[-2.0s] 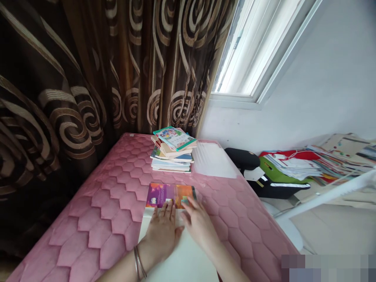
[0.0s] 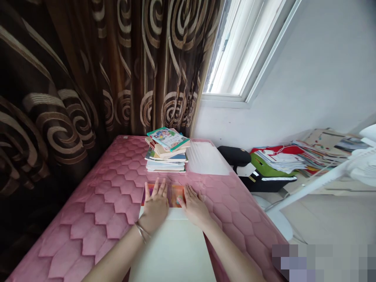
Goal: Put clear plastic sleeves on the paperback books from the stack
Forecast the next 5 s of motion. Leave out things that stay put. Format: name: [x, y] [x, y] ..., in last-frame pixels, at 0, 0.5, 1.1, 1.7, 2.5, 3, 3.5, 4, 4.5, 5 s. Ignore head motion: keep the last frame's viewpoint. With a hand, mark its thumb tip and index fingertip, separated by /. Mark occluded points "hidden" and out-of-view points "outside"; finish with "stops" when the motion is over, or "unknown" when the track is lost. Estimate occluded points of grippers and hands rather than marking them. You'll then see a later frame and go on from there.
left hand: [165, 199]/[167, 184] [168, 200]/[169, 187] [156, 200]/[151, 187] [151, 216]/[152, 206] [151, 222]/[152, 211] [150, 219]/[151, 214] [150, 220]/[152, 217] [150, 219]/[152, 217] [150, 217]/[152, 217] [192, 224]/[183, 205]
right hand: [179, 197]/[185, 187] [163, 196]/[165, 185] [179, 196]/[185, 188] [161, 194]/[169, 191] [142, 185]/[151, 186] [139, 202]/[149, 196] [141, 188]/[148, 190] [139, 191]/[150, 192] [168, 199]/[170, 198] [187, 205]/[190, 200]

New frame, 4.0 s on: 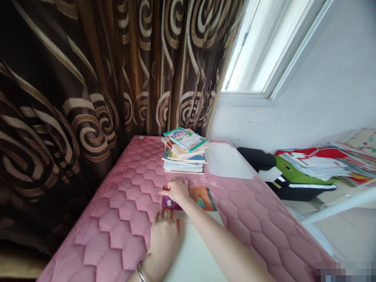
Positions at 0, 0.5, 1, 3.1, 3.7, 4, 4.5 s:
left hand: [173, 219]/[173, 217] [172, 217]/[174, 217] [216, 228]/[204, 207] [224, 227]/[206, 207] [223, 227]/[206, 208] [223, 228]/[206, 207] [200, 281]/[207, 266]
right hand: [159, 190]/[169, 192] [189, 200]/[191, 199] [209, 207]/[212, 202] [213, 210]/[214, 196] [209, 184]/[208, 187] [202, 192]/[199, 187] [199, 196]/[200, 187]

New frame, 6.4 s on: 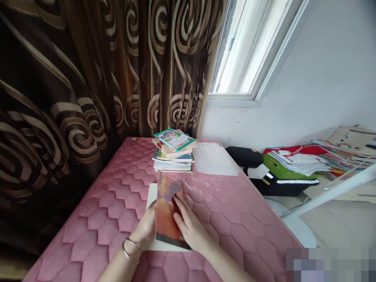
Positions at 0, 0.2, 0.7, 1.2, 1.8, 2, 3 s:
orange and purple paperback book with clear plastic sleeve: [170, 213] [164, 213] [165, 216] [174, 214] [182, 213] stops
left hand: [165, 197]/[174, 199] [153, 194]/[162, 201] [147, 204]/[147, 206] [156, 203]/[159, 207] [162, 211]/[167, 204] [164, 221]/[163, 214] [158, 209]/[159, 212]
right hand: [175, 213]/[174, 196] [169, 222]/[169, 201] [167, 225]/[167, 205] [188, 204]/[188, 200] [196, 204]/[192, 199] [185, 212]/[179, 202] [161, 233]/[156, 211]

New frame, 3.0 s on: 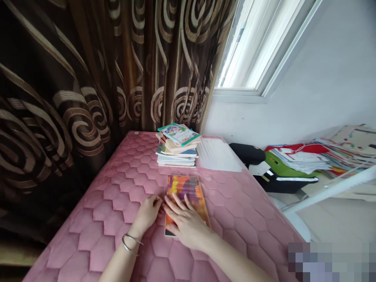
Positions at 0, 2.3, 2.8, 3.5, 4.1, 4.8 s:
left hand: [163, 202]/[164, 205] [181, 200]/[180, 204] [197, 220]/[199, 221] [163, 185]/[165, 187] [166, 189]/[167, 182] [167, 202]/[167, 194]
right hand: [167, 226]/[161, 205] [184, 195]/[178, 189] unknown

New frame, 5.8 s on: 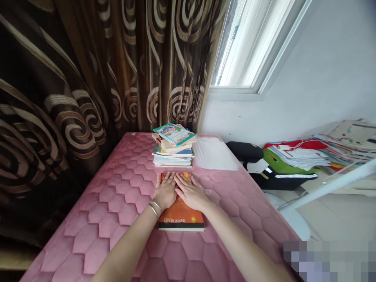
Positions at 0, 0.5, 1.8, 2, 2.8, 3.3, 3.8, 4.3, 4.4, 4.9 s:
left hand: [176, 188]/[179, 176] [172, 184]/[170, 173] [162, 170]/[161, 170] [153, 180]/[153, 177] [161, 210]/[159, 199] [148, 215]/[153, 201] [186, 244]/[185, 220] [185, 242]/[185, 217] [183, 240]/[185, 217] [179, 237]/[185, 217]
right hand: [176, 189]/[174, 177] [180, 184]/[181, 176] [188, 168]/[188, 171] [189, 169]/[188, 170] [193, 208]/[192, 194] [198, 207]/[193, 196] [162, 209]/[154, 198] [161, 183]/[158, 173] [159, 193]/[155, 180] [180, 177]/[178, 169]

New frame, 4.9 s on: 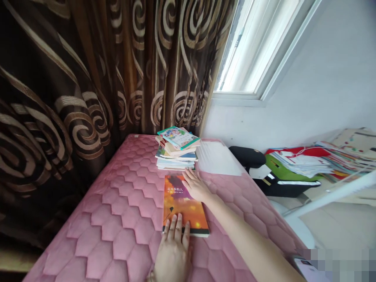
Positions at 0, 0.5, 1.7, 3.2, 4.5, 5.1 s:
orange and purple paperback book with clear plastic sleeve: [184, 204] [185, 202] [184, 195] [182, 190] stops
left hand: [183, 242]/[190, 221] [171, 230]/[170, 201] [164, 221]/[169, 199] [170, 208]/[172, 200] [162, 212]/[168, 204] [174, 217]/[170, 199]
right hand: [184, 180]/[182, 172] [201, 205]/[196, 196] [202, 222]/[197, 202] [195, 209]/[192, 203] [205, 214]/[195, 207] [191, 218]/[191, 205]

